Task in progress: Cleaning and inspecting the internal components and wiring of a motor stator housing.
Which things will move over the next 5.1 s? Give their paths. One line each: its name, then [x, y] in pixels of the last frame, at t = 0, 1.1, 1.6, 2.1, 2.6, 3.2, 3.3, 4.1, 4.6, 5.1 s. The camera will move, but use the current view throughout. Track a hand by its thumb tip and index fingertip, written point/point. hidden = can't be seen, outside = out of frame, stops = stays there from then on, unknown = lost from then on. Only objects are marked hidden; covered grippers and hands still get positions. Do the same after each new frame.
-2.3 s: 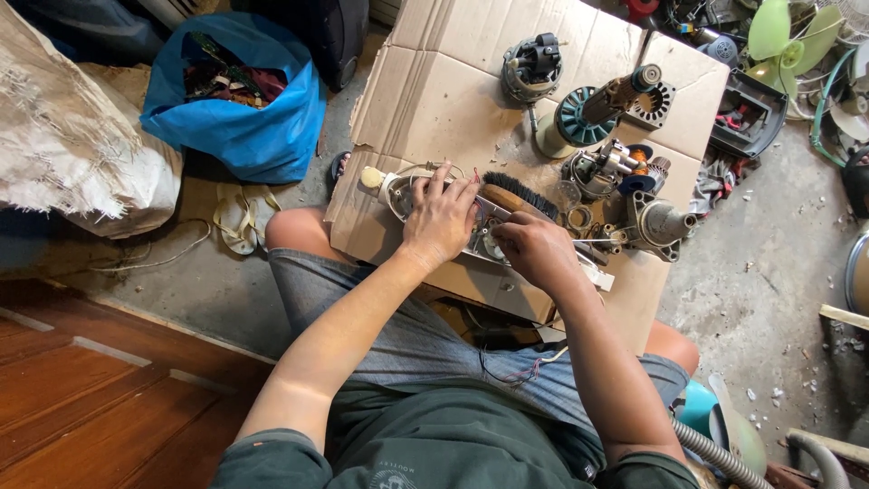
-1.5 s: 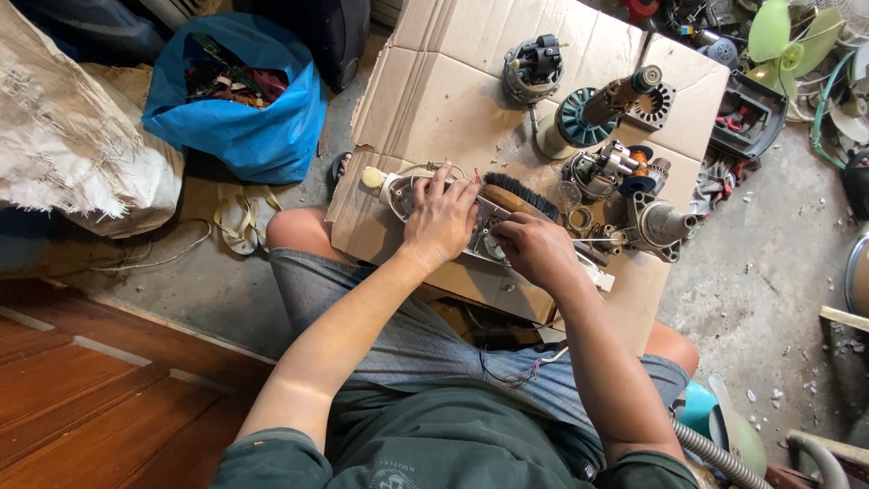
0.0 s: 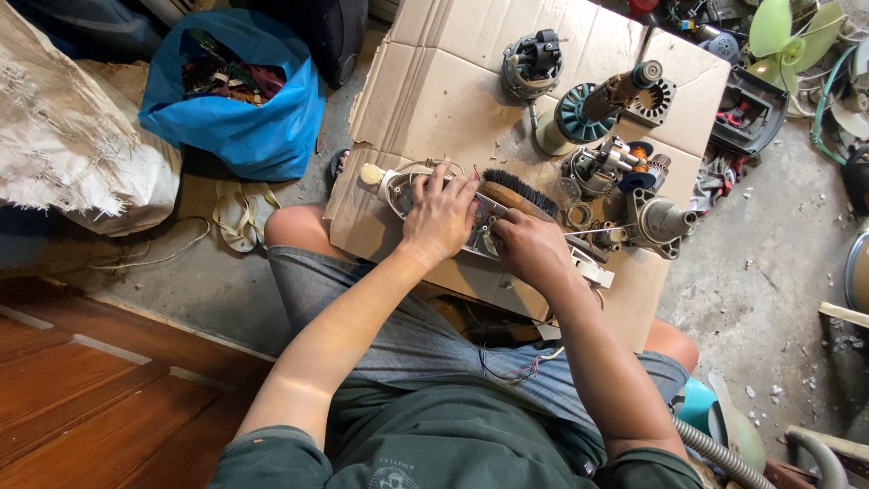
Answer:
thin metal rod tool: [574, 234] [609, 250] [609, 249] [590, 246] [588, 245] [584, 245] [582, 240] [575, 229] [585, 235] [589, 239]
right hand: [497, 241]/[503, 238] [526, 251]/[528, 233] [527, 250]/[525, 233] [513, 243]/[507, 236] [511, 246]/[506, 232] [510, 244]/[505, 237] [501, 250]/[504, 240] [492, 251]/[504, 241] [498, 247]/[505, 237] [501, 229]/[500, 221]

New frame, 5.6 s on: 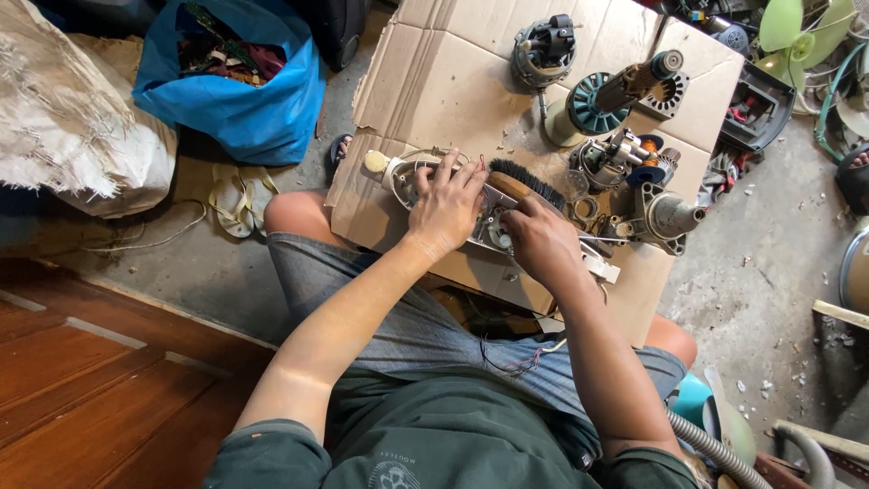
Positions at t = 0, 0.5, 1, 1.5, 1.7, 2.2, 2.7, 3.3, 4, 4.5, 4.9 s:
thin metal rod tool: [585, 238] [586, 242] [582, 232] [585, 226] [584, 226] [583, 222] [581, 220] [596, 239] [601, 237] [591, 222] [588, 226]
left hand: [479, 193]/[486, 174] [479, 193]/[487, 176] [481, 197]/[486, 176] [480, 197]/[486, 175] [480, 196]/[486, 176] [480, 196]/[486, 176] [480, 197]/[486, 176] [489, 200]/[502, 181] [497, 213]/[493, 211] [497, 220]/[494, 216] [479, 210]/[496, 182]
right hand: [505, 225]/[507, 224] [504, 229]/[508, 222] [504, 233]/[506, 227] [507, 232]/[508, 228] [506, 234]/[507, 230] [506, 236]/[512, 238] [500, 234]/[511, 238] [513, 226]/[516, 216] [516, 222]/[509, 205] [508, 222]/[508, 220] [504, 234]/[515, 230]

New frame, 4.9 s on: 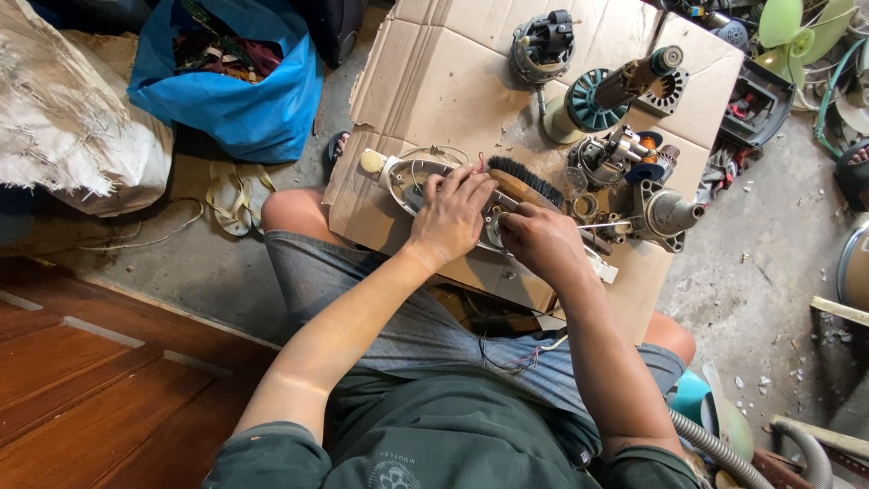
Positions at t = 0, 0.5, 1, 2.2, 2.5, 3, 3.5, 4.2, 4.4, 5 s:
thin metal rod tool: [585, 227] [582, 227] [583, 225] [590, 230] [587, 225] [585, 234] [583, 232] [585, 235] [593, 237] [590, 250]
left hand: [476, 211]/[494, 182] [479, 210]/[493, 186] [479, 209]/[493, 186] [496, 213]/[492, 207] [496, 215]/[493, 209] [492, 203]/[494, 192] [492, 204]/[494, 193] [494, 204]/[496, 193] [499, 207]/[496, 197] [499, 204]/[493, 202]
right hand: [501, 235]/[512, 231] [498, 238]/[512, 234] [502, 233]/[510, 230] [507, 222]/[502, 209] [504, 224]/[500, 212] [505, 235]/[499, 228] [503, 237]/[498, 234] [504, 236]/[499, 232] [512, 220]/[504, 209] [510, 240]/[508, 214]

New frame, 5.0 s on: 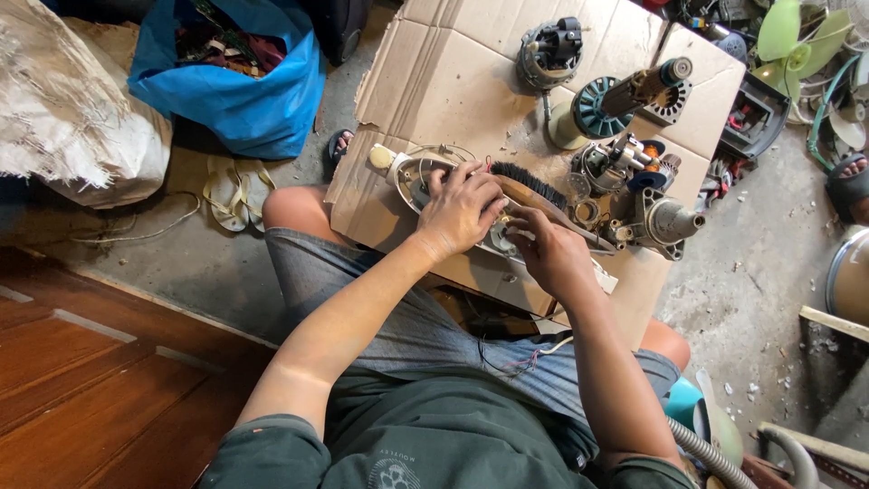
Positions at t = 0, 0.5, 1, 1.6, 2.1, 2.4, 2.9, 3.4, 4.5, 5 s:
thin metal rod tool: [593, 251] [584, 241] [590, 241] [583, 230] [591, 240] [521, 230] [548, 253] [545, 251] [587, 243] [584, 239]
right hand: [513, 240]/[512, 214] [501, 240]/[502, 239] [511, 239]/[508, 235] [501, 243]/[500, 236] [507, 241]/[507, 231] [522, 245]/[522, 241] [539, 259]/[544, 253] [540, 253]/[540, 250] [507, 240]/[503, 231] [505, 239]/[506, 234]

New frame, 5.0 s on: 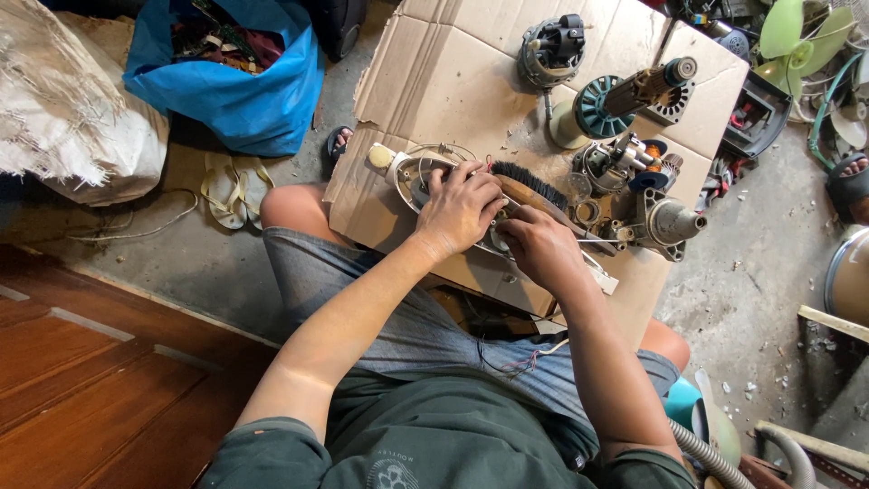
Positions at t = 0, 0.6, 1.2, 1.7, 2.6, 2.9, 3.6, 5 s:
thin metal rod tool: [585, 240] [586, 241] [585, 237] [585, 232] [591, 233] [597, 232] [519, 229] [596, 242]
right hand: [506, 240]/[506, 235] [508, 239]/[507, 232] [504, 235]/[508, 232] [503, 241]/[507, 238] [513, 240]/[514, 224] [510, 213]/[511, 196] [513, 236]/[512, 224] [519, 229]/[509, 223]

